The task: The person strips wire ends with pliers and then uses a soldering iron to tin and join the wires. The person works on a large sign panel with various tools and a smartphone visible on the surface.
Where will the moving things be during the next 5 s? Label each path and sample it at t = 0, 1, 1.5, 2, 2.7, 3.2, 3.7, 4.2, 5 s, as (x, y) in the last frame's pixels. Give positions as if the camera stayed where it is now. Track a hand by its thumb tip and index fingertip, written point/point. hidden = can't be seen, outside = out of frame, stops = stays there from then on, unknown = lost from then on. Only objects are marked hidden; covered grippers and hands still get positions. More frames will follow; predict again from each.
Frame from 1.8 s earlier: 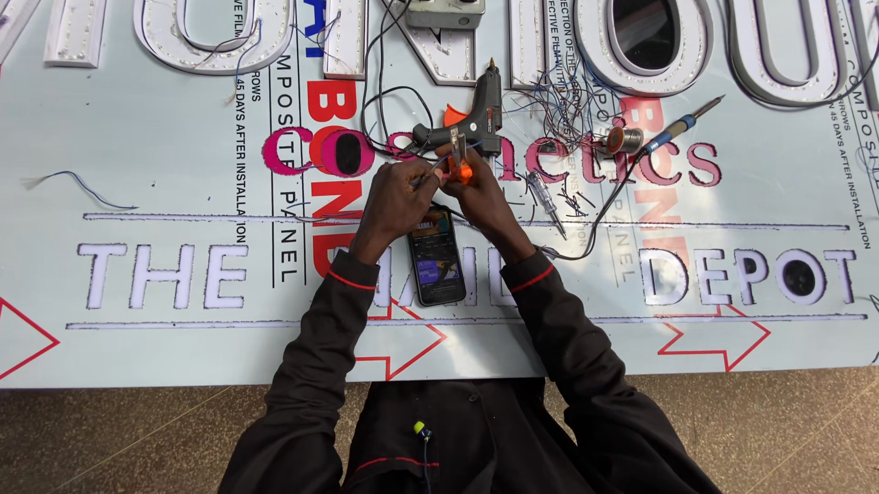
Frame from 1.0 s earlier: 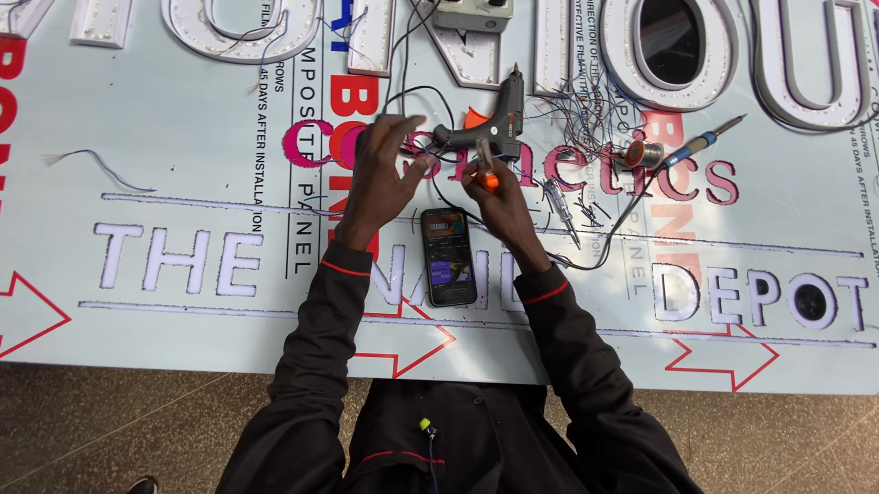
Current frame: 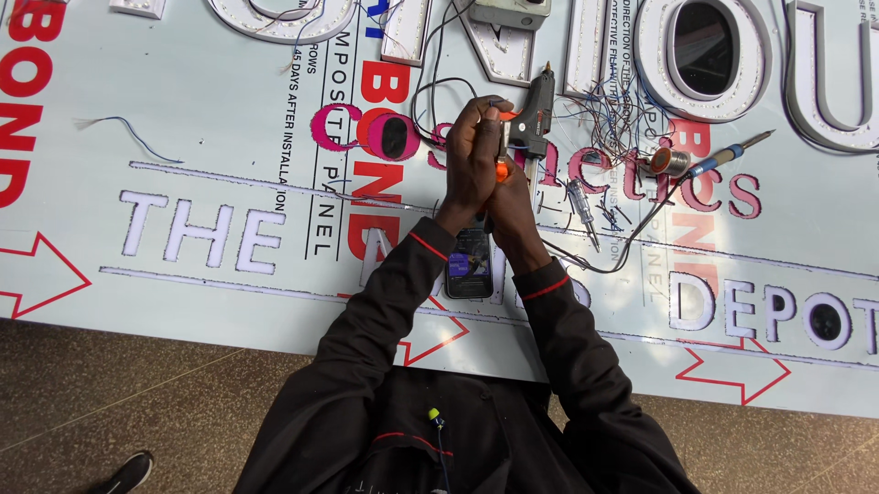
orange-handled pliers: (503, 162) (568, 205) (501, 171) (497, 174) (522, 183) (592, 189) (601, 189) (602, 208) (602, 208)
black smartphone: (468, 254) (468, 254) (468, 254) (468, 254) (468, 254) (468, 254) (455, 260) (425, 226) (439, 234)
short thin blue-white wire: (494, 121) (596, 118) hidden hidden hidden hidden hidden hidden hidden
short thin blue-white wire: (130, 130) (130, 130) (130, 130) (130, 127) (471, 149) (502, 136) (597, 148) (609, 107) (600, 121)
left hand: (490, 110)/(512, 106) (598, 118)/(593, 113) (450, 170)/(454, 150) (187, 154)/(168, 135) (449, 165)/(460, 157) (461, 149)/(461, 145) (561, 161)/(564, 154) (563, 110)/(558, 114) (538, 116)/(555, 114)
right hand: (473, 182)/(479, 172) (573, 185)/(569, 174) (490, 175)/(490, 147) (483, 169)/(479, 158) (494, 188)/(498, 161) (573, 204)/(594, 189) (594, 199)/(611, 180) (634, 194)/(635, 180) (618, 149)/(615, 136)

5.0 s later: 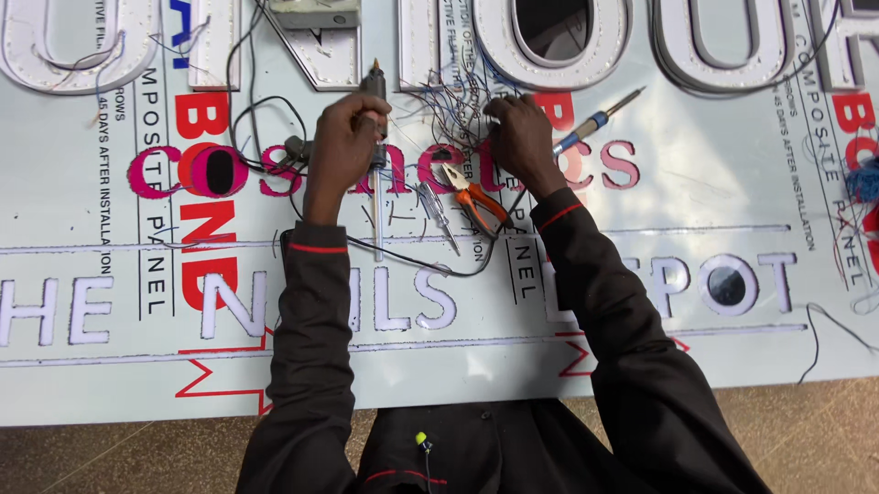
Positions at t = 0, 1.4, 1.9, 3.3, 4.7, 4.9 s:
blue-handled soldering iron: (592, 125) (592, 125) (592, 125) (590, 120) (496, 156) (494, 153)
black smartphone: (288, 258) (308, 276) stops
short thin blue-white wire: (386, 117) (436, 127) (454, 117) (392, 110) (405, 107) (403, 106)
left hand: (372, 113)/(389, 108) (440, 127)/(440, 117) (446, 108)/(446, 116) (374, 106)/(379, 90) (404, 111)/(406, 114) (402, 109)/(408, 108)
right hand: (495, 128)/(487, 115) (437, 131)/(434, 136) (440, 129)/(444, 139) (572, 156)/(578, 108) (510, 175)/(512, 162) (506, 171)/(510, 158)

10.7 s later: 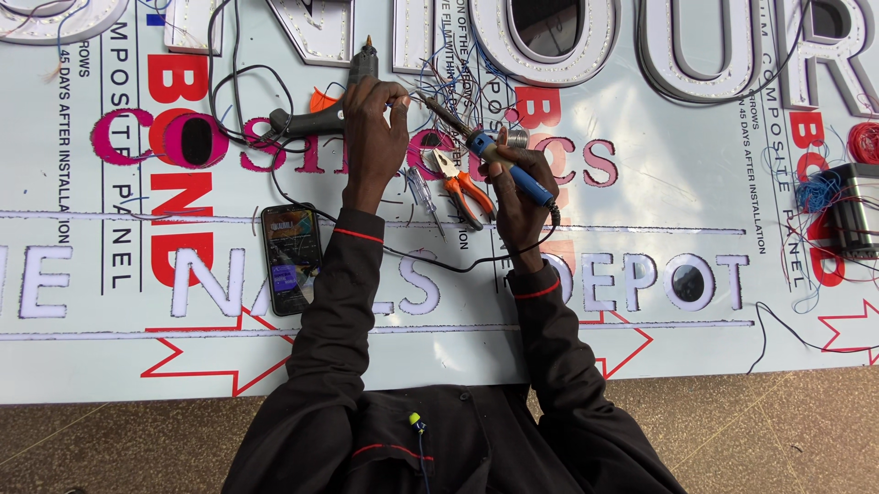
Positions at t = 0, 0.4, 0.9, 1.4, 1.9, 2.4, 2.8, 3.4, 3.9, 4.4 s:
blue-handled soldering iron: (483, 144) (524, 136) (604, 158) (621, 157) (610, 157) (581, 155) (543, 139) (485, 146) stops
short thin blue-white wire: (401, 95) (404, 92) (416, 93) (546, 94) (564, 125) stops
short thin blue-white wire: hidden hidden hidden hidden (499, 93) (504, 87) (459, 161) (456, 174) (426, 160) (403, 110)
left hand: (400, 98)/(404, 103) (404, 91)/(404, 101) (417, 95)/(417, 102) (550, 97)/(549, 101) (496, 99)/(503, 90) (507, 90)/(509, 81) (455, 165)/(463, 159) (441, 170)/(462, 164) (416, 154)/(426, 155) (400, 114)/(401, 106)
right hand: (496, 163)/(500, 153) (549, 154)/(547, 145) (612, 179)/(612, 173) (612, 176)/(621, 166) (596, 175)/(606, 165) (561, 176)/(571, 162) (519, 173)/(518, 156) (462, 187)/(482, 179) (459, 187)/(467, 175) (492, 185)/(488, 148)

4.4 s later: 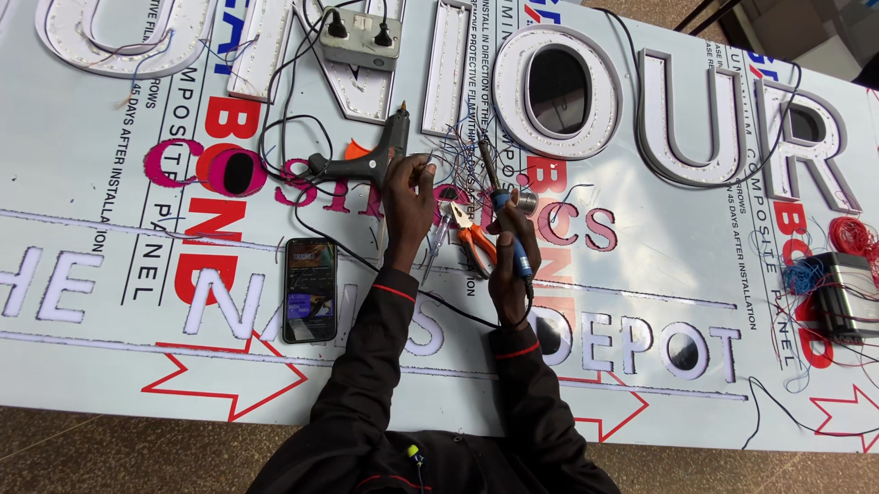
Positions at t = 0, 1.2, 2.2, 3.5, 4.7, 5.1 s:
blue-handled soldering iron: (503, 202) (484, 218) stops
right hand: (509, 233)/(507, 201) (489, 241)/(487, 225) (495, 240)/(493, 224) stops

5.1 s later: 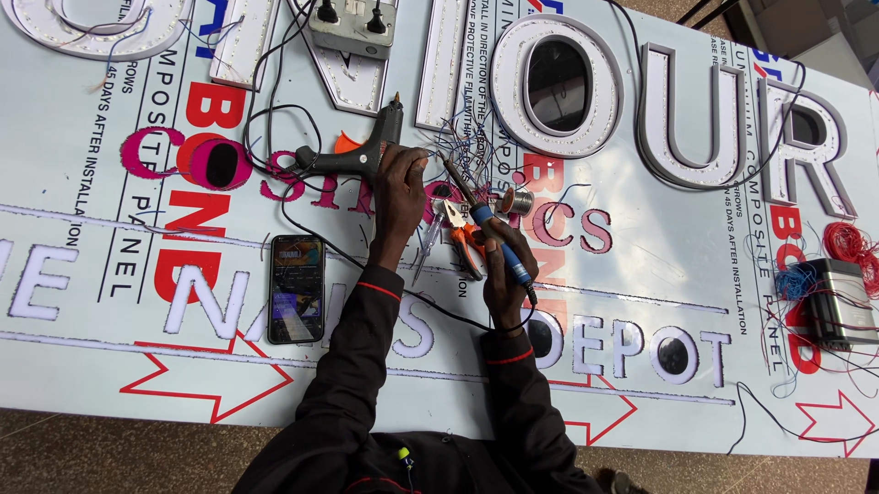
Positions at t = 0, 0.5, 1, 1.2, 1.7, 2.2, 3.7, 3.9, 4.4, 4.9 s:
blue-handled soldering iron: (483, 215) (495, 212) (581, 212) (622, 225) (622, 229) (595, 217) (484, 222) (480, 222) (479, 223) (468, 223)
short thin blue-white wire: (426, 152) (424, 149) (497, 159) (561, 142) (567, 167) stops
short thin blue-white wire: hidden hidden hidden hidden hidden (516, 157) (423, 156) stops
left hand: (422, 157)/(429, 158) (418, 153)/(425, 153) (490, 161)/(494, 159) (554, 147)/(556, 143) (520, 163)/(531, 156) (517, 163)/(517, 159) (419, 165)/(423, 165) (422, 162)/(425, 166) (421, 159)/(425, 164) (416, 157)/(423, 160)
right hand: (491, 241)/(491, 222) (504, 237)/(504, 217) (595, 235)/(595, 221) (618, 238)/(626, 230) (611, 246)/(619, 236) (583, 237)/(592, 225) (492, 250)/(491, 233) (489, 251)/(492, 233) (487, 251)/(494, 234) (476, 250)/(482, 234)

